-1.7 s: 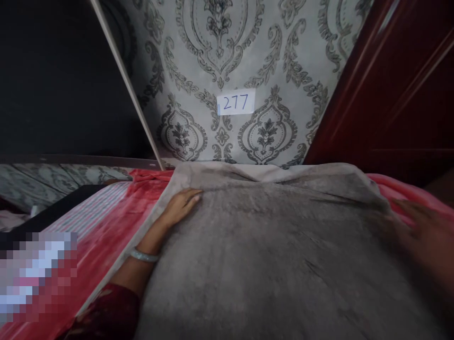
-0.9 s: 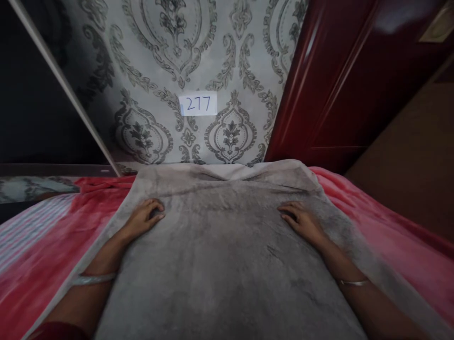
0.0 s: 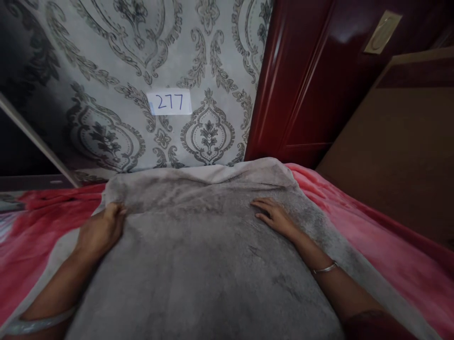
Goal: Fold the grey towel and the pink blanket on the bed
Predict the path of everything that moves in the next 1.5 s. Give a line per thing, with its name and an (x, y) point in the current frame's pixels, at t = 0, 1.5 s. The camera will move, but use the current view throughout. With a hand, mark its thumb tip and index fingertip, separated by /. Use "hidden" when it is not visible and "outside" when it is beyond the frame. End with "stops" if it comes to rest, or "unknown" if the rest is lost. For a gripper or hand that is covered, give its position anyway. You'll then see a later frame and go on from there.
left hand: (124, 212)/(122, 215) (127, 219)/(125, 225)
right hand: (255, 214)/(248, 204) (259, 212)/(262, 212)

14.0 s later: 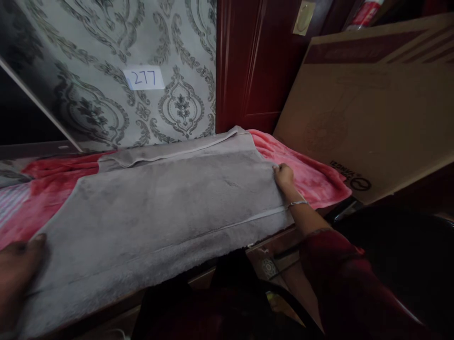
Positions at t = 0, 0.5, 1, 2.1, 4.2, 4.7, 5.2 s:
grey towel: (163, 208) (165, 209) (175, 204) (188, 206) (184, 192) (181, 190) (188, 189)
right hand: (275, 168)/(276, 169) (274, 175)/(279, 175) (262, 178)/(259, 175) (230, 169)/(230, 162) (254, 146)/(251, 144) (261, 158)/(258, 150) (282, 180)/(280, 170)

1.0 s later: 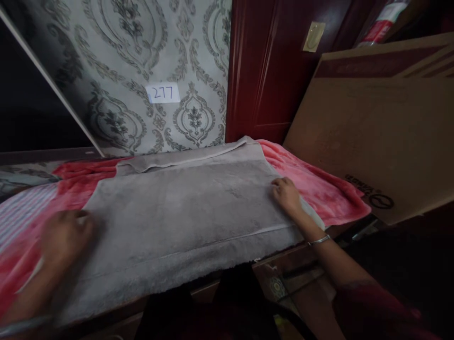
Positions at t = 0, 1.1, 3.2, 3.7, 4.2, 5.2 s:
grey towel: (184, 210) (196, 213) (193, 198) (190, 196) (197, 196) (179, 200)
left hand: (108, 214)/(108, 213) (162, 183)/(160, 175) unknown
right hand: (272, 188)/(269, 186) (239, 177)/(239, 170) (264, 155)/(261, 153) (270, 167)/(268, 159) (293, 191)/(291, 180) (302, 199)/(297, 192)

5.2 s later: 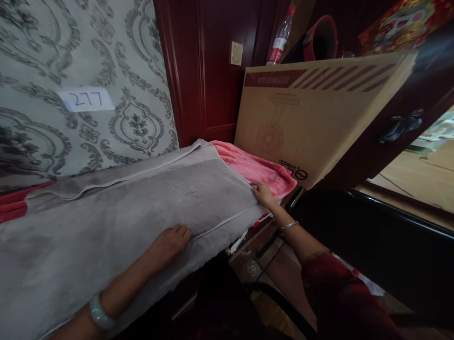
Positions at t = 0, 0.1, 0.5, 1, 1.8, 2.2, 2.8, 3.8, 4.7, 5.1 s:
grey towel: (131, 222) (132, 223) (129, 226) (143, 221) (155, 227) (153, 229) (150, 231) (152, 234) (153, 232) (154, 228)
left hand: (179, 237)/(185, 242) (180, 238)/(187, 243) (173, 246)/(182, 246) (169, 249)/(174, 252) (108, 290)/(115, 261) (83, 311)/(96, 288) outside (48, 335)/(30, 313) (56, 242)/(47, 234) (40, 234)/(24, 232)
right hand: (253, 189)/(249, 184) (253, 189)/(250, 184) (251, 190)/(249, 186) (221, 221)/(214, 218) (209, 228)/(201, 217) (202, 235)/(193, 227) (147, 269)/(141, 273) (125, 307)/(108, 303) (155, 234)/(147, 220) (154, 233)/(146, 220)

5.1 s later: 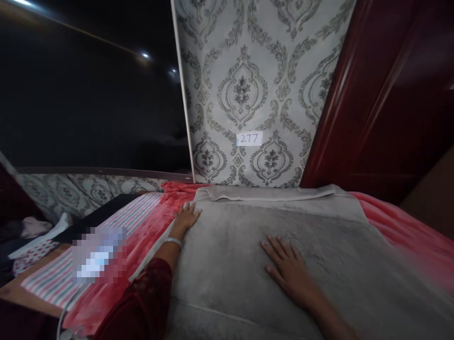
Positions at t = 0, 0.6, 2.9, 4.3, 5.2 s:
grey towel: (262, 257) (255, 252) (256, 241) (254, 254) (252, 247)
left hand: (201, 210)/(195, 203) (225, 214)/(220, 206) (222, 214)/(218, 206) (225, 213)/(220, 204) (275, 243)/(275, 228)
right hand: (265, 265)/(260, 243) (266, 258)/(262, 235) (367, 214)/(364, 220) (347, 240)/(347, 228) (393, 271)/(390, 254)

